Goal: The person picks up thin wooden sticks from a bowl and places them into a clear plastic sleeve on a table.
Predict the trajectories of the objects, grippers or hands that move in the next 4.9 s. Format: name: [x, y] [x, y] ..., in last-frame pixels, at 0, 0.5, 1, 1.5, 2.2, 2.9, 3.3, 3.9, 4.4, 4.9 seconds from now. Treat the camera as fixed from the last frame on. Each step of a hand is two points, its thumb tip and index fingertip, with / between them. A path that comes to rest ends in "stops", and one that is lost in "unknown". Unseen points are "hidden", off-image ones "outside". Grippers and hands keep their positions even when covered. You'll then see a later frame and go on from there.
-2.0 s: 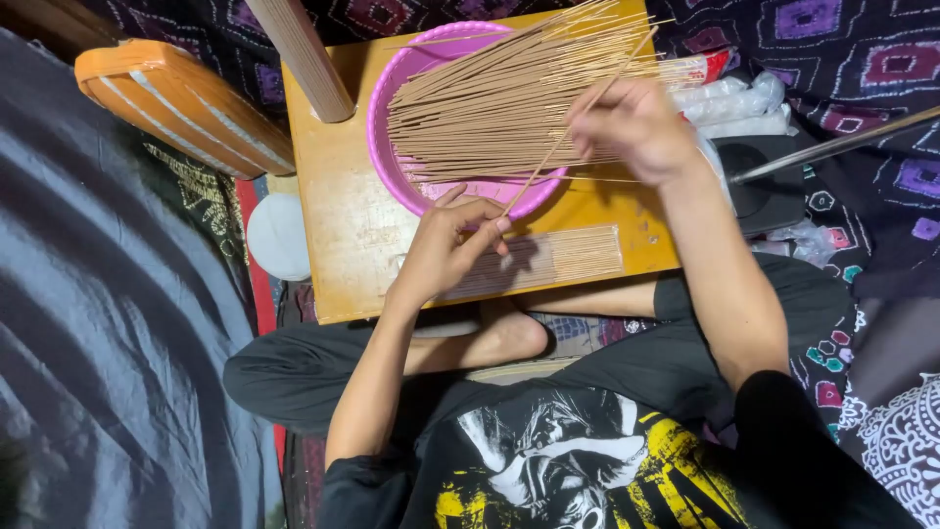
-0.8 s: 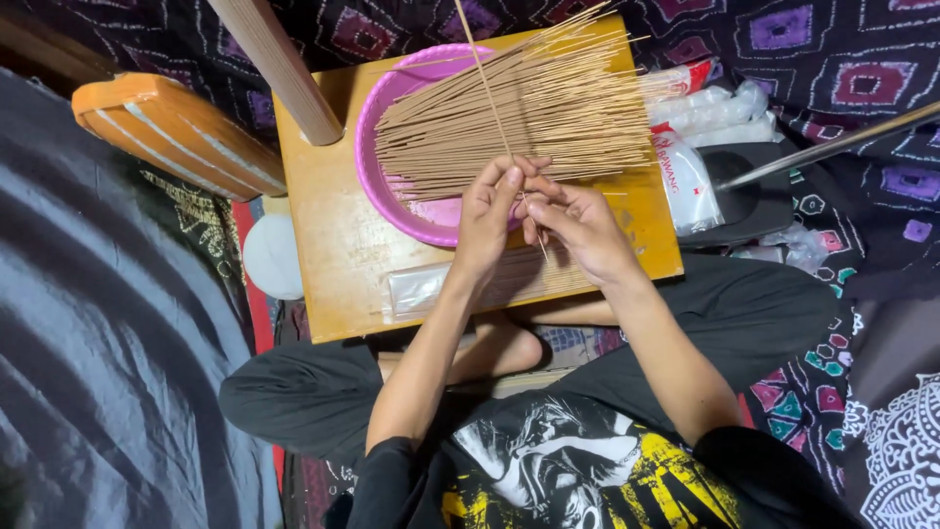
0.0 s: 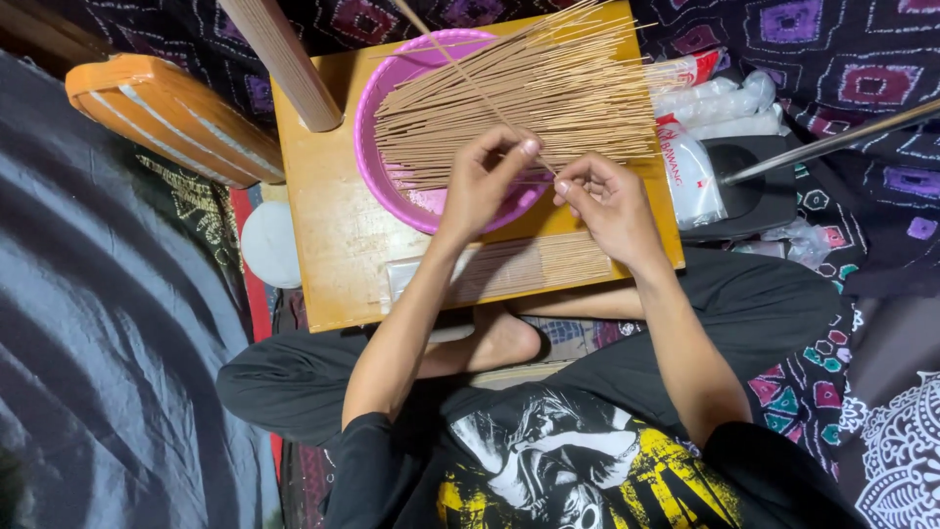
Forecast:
thin wooden incense stick: [489, 104] [470, 150] [499, 165] [466, 169] [447, 174] [502, 185] [474, 190] [474, 214] [531, 187] [462, 217]
left hand: [532, 149]/[529, 157] [479, 150]/[478, 157] [380, 145]/[388, 147] [521, 181]/[514, 167] [522, 189]/[511, 164] [452, 174]/[408, 143] [490, 190]/[481, 182] [523, 223]/[501, 192] [405, 206]/[405, 205] [493, 225]/[487, 214]
right hand: [561, 186]/[557, 177] [563, 180]/[557, 173] [594, 166]/[587, 164] [547, 184]/[540, 180] [543, 185]/[535, 180] [579, 171]/[576, 166] [564, 186]/[556, 183] [541, 205]/[533, 201] [632, 194]/[631, 183] [544, 247]/[537, 246]

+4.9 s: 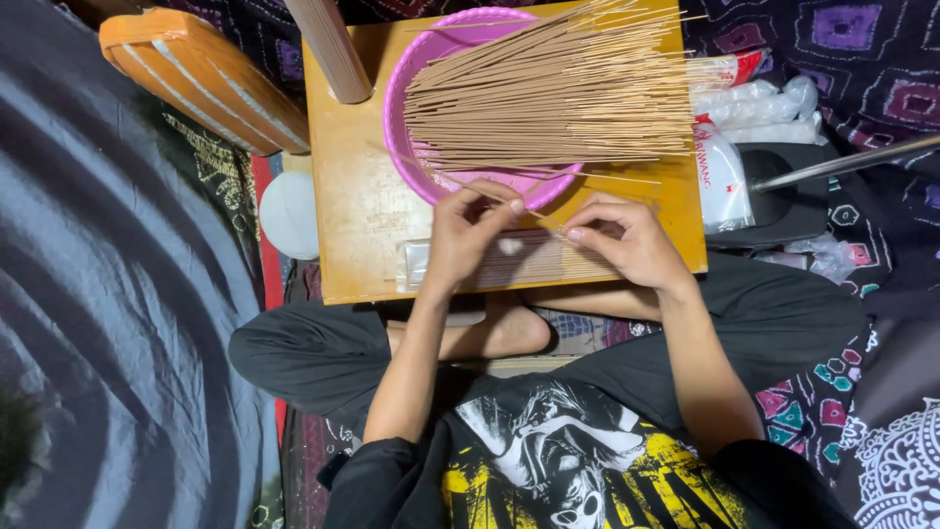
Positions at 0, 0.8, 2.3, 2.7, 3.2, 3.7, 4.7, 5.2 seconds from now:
thin wooden incense stick: [492, 198] [530, 150] [581, 141] [571, 171] [555, 193] [557, 194] [529, 155] [502, 169]
left hand: [524, 209]/[519, 197] [548, 194]/[544, 187] [533, 229]/[540, 218] [523, 241]/[523, 231] [496, 225]/[496, 221] [509, 232]/[511, 229] [477, 124]/[472, 127] [584, 199]/[577, 188]
right hand: [572, 238]/[565, 236] [557, 251]/[552, 242] [551, 179]/[549, 167] [710, 57]/[705, 47] [648, 132]/[645, 126] [598, 172]/[595, 160] [612, 209]/[602, 207] [588, 205]/[581, 197]

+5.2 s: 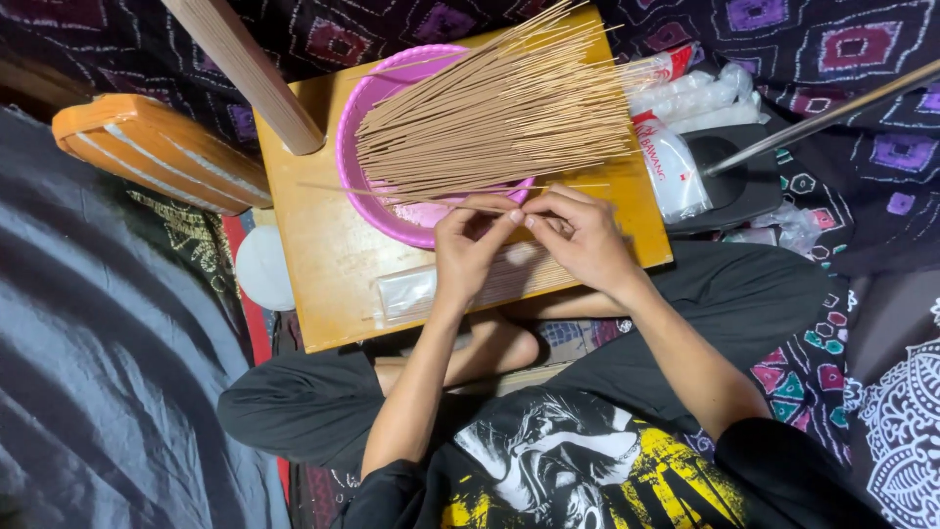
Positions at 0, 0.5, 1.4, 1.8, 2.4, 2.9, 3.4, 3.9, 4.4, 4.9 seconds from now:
thin wooden incense stick: [441, 203] [555, 206] [648, 239] [609, 232] [544, 240] [555, 238] [554, 239] [530, 243] [489, 252] [477, 256]
left hand: [523, 217]/[514, 208] [440, 236]/[439, 235] [551, 256]/[547, 249] [476, 275]/[471, 256] [466, 285]/[465, 260] [466, 286]/[463, 258] [464, 286]/[462, 259] [462, 287]/[459, 259] [459, 287]/[455, 259] [464, 281]/[467, 261]
right hand: [527, 222]/[519, 216] [656, 217]/[646, 206] [744, 239]/[734, 227] [695, 234]/[687, 224] [620, 236]/[615, 230] [657, 229]/[651, 217] [651, 218]/[646, 212] [624, 223]/[619, 217] [583, 230]/[578, 224] [572, 235]/[563, 228]

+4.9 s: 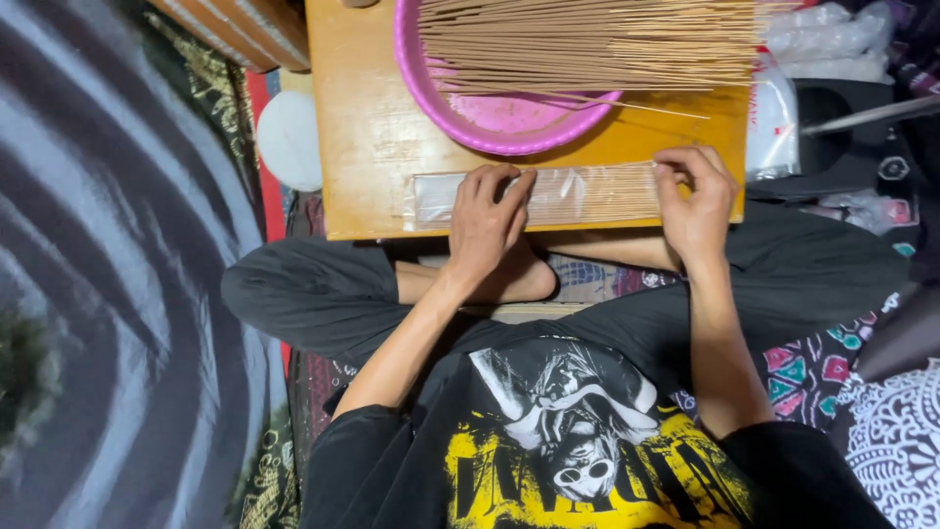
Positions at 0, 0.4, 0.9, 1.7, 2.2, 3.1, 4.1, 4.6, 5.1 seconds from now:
thin wooden incense stick: [589, 98] [589, 98] [589, 98] [589, 98] [589, 98] [602, 91] [533, 101] [605, 11] [591, 49]
left hand: [524, 197]/[534, 174] [526, 199]/[536, 176] [553, 227]/[549, 175] [552, 237]/[542, 174] [554, 241]/[542, 175] [572, 232]/[562, 180] [535, 99]/[532, 86] outside/[479, 18] [611, 79]/[591, 79]
right hand: [661, 169]/[655, 158] [670, 169]/[669, 151] [543, 218]/[555, 235] [539, 225]/[566, 245] [651, 186]/[667, 228] [653, 97]/[656, 85] [622, 164]/[615, 159] [641, 148]/[635, 138] [635, 160]/[629, 152]

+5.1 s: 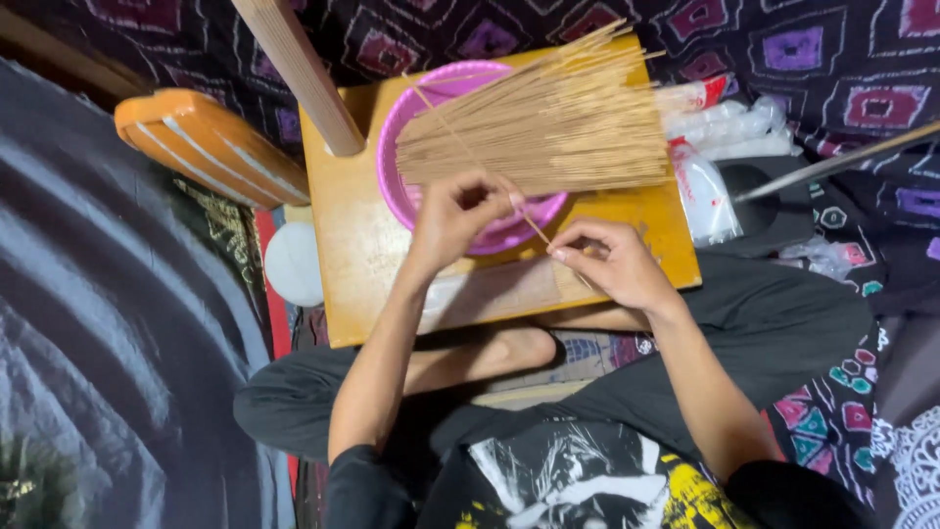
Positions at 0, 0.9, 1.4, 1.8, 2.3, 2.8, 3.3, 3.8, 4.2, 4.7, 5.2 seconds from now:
thin wooden incense stick: [502, 188] [508, 150] [531, 149] [530, 150] [516, 169] [531, 165] [539, 156] [549, 132] [534, 151] [544, 164] [536, 206]
left hand: [519, 208]/[504, 210] [537, 195]/[533, 191] [401, 37]/[407, 47] [559, 211]/[552, 201] [421, 51]/[425, 47] [548, 224]/[545, 221] [448, 80]/[448, 94] [536, 242]/[537, 231] [525, 240]/[528, 236] [500, 244]/[501, 238] [475, 236]/[471, 237]
right hand: [562, 263]/[555, 257] [555, 250]/[548, 242] [575, 256]/[570, 246] [551, 234]/[552, 219] [572, 270]/[563, 260] [548, 266]/[543, 258] [552, 264]/[547, 253] [529, 195]/[531, 179] [525, 190]/[523, 184] [618, 59]/[612, 57] [571, 189]/[567, 180]

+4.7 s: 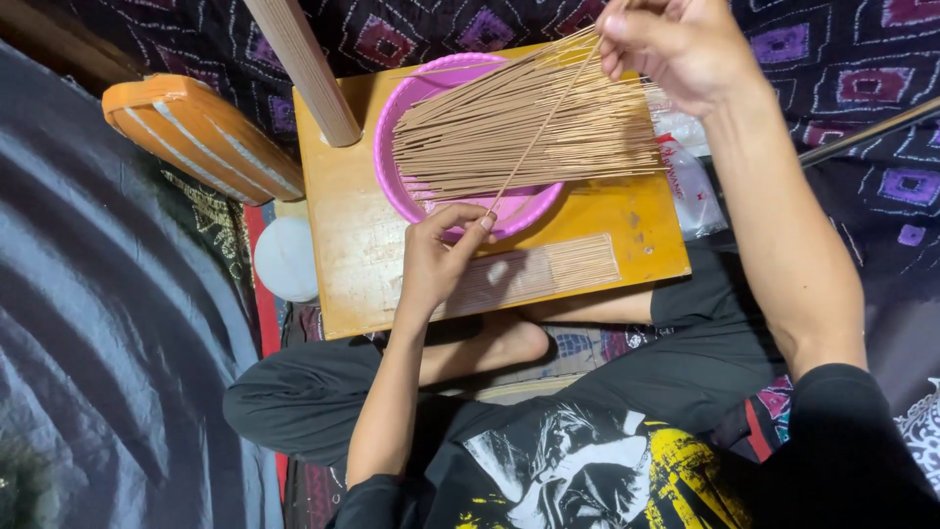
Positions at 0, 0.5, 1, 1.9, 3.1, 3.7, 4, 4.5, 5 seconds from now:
thin wooden incense stick: [535, 143] [527, 186] [572, 188] [543, 215] [518, 172] [504, 191] [508, 167] [517, 165] [494, 156]
left hand: [491, 223]/[493, 217] [466, 215]/[462, 216] [502, 216]/[499, 216] [491, 253]/[492, 250] [521, 234]/[534, 231] [481, 97]/[500, 95] [497, 118]/[507, 116] [514, 142]/[516, 142] [502, 154]/[499, 156]
right hand: [608, 33]/[602, 31] [561, 168]/[557, 160] [548, 201]/[548, 189] [535, 216]/[532, 208] [554, 240]/[542, 248] [533, 295]/[528, 293] [548, 272]/[545, 260] [553, 263]/[552, 253] [562, 247]/[565, 237]

